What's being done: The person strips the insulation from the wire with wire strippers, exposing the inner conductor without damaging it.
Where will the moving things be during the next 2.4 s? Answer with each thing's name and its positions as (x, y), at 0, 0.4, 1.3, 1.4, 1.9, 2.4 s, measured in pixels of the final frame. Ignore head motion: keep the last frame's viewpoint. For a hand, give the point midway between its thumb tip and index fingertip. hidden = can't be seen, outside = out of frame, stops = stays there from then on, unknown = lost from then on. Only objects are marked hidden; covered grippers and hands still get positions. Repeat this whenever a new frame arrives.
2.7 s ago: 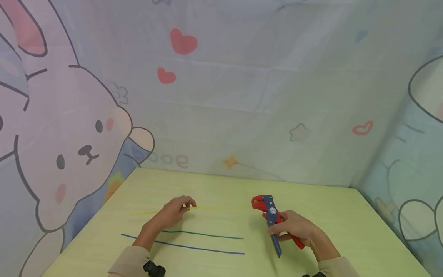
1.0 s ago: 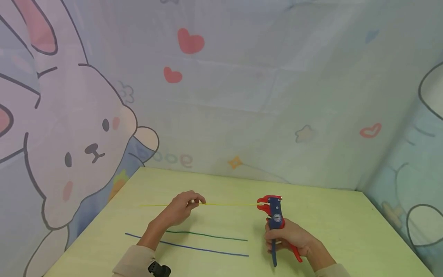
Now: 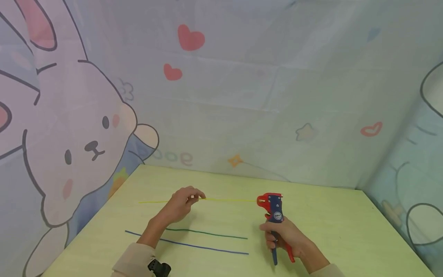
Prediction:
yellow wire: (204, 199) (202, 199) (197, 206) (197, 207) (196, 217) hidden
red and blue wire stripper: (278, 223) (279, 221) (292, 213) (292, 214) (290, 216) hidden
left hand: (202, 196) (202, 196) (200, 203) (199, 205) (195, 210) unknown
right hand: (261, 221) (263, 221) (276, 214) stops

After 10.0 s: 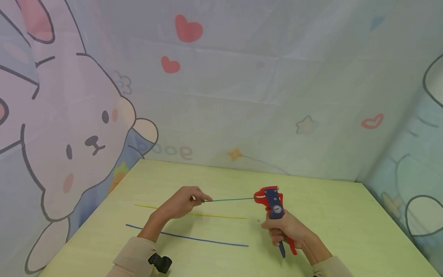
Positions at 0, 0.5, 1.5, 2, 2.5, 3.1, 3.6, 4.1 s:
green wire: (213, 201) (210, 204) (202, 219) (203, 219) (203, 221) stops
left hand: (206, 197) (205, 200) (198, 212) (199, 213) (198, 214) (197, 214) (197, 229) (198, 229)

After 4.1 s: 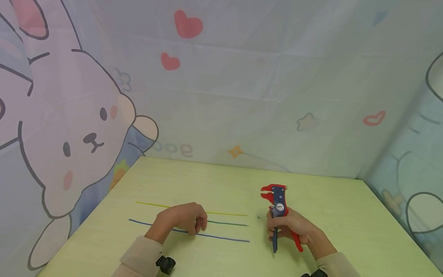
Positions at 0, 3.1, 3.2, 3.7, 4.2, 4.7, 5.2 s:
blue wire: (189, 233) (204, 208) (204, 208) (205, 207) (205, 207) (204, 202) (204, 196)
left hand: (198, 227) (204, 207) (204, 207) (206, 205) (208, 203) (210, 198) (209, 194)

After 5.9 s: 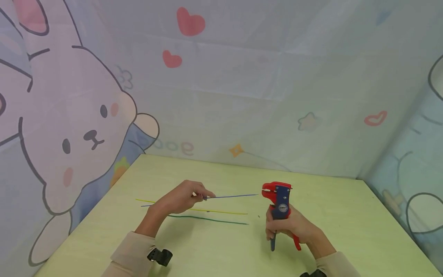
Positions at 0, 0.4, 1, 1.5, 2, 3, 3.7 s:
blue wire: (201, 199) (194, 210) (190, 224) (189, 226) stops
red and blue wire stripper: (283, 214) (283, 214) (283, 214) (283, 214) (283, 214) (278, 212) (279, 226)
left hand: (208, 195) (205, 204) (205, 218) (203, 220) (201, 222) (207, 218) (205, 222)
right hand: (265, 218) (265, 217) (266, 217) (265, 216) (265, 215) (264, 203) (267, 215)

